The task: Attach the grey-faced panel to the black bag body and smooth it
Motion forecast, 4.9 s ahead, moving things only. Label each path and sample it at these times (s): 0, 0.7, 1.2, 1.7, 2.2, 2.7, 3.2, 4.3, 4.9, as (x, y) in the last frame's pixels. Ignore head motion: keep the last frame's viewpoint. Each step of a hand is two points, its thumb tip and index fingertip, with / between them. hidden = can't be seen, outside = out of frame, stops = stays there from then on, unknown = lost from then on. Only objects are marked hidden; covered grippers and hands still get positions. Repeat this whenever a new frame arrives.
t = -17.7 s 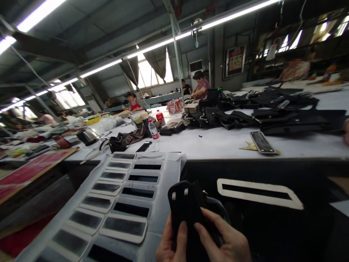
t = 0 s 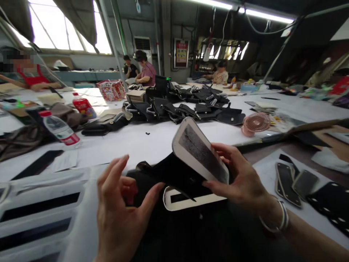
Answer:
grey-faced panel with white rim: (201, 154) (208, 161) (209, 154) (200, 175) (199, 188) stops
black bag body: (172, 182) (186, 181) (189, 178) (193, 201) (198, 222) stops
left hand: (159, 185)/(128, 158) (178, 177)/(171, 176) (185, 175)/(177, 175) (180, 195)/(181, 190) (157, 196)/(164, 194) (162, 194)/(172, 191) (163, 194)/(172, 191) (166, 201)/(172, 199) (168, 193)/(178, 195)
right hand: (206, 181)/(213, 146) (212, 178)/(215, 151) (214, 175)/(216, 149) (214, 186)/(205, 164) (208, 194)/(192, 177) (205, 200)/(190, 182) (193, 195)/(188, 189) (185, 189)/(181, 193) (186, 188)/(185, 185)

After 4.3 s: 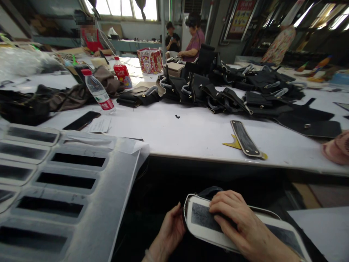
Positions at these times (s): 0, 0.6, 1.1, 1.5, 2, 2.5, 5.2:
grey-faced panel with white rim: (240, 229) (238, 223) (235, 217) (236, 223) (235, 214) (234, 219) (235, 220)
black bag body: (213, 252) (215, 248) (213, 197) (210, 196) (222, 248) (223, 257) outside
left hand: (182, 201)/(189, 202) (187, 196)/(199, 203) (189, 195)/(196, 195) (187, 194)/(196, 196) (186, 198)/(196, 202) (174, 203)/(182, 199) (199, 249)/(203, 237)
right hand: (218, 214)/(210, 217) (217, 210)/(216, 204) (211, 215)/(207, 202) (211, 208)/(206, 200) (205, 212)/(206, 202) (203, 214)/(205, 202) (196, 222)/(203, 201)

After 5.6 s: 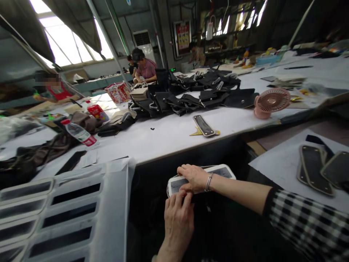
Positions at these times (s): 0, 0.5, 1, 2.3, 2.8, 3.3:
black bag body: (210, 217) (210, 213) (205, 199) (204, 207) (199, 205) (197, 207)
left hand: (188, 204)/(193, 193) (189, 206)/(194, 205) (193, 200)/(193, 206) (166, 185)/(181, 181) (166, 184)/(180, 180) (167, 188)/(177, 184)
right hand: (181, 192)/(180, 178) (181, 193)/(180, 178) (184, 191)/(180, 179) (183, 189)/(177, 178) (182, 189)/(177, 185) (180, 189)/(175, 185)

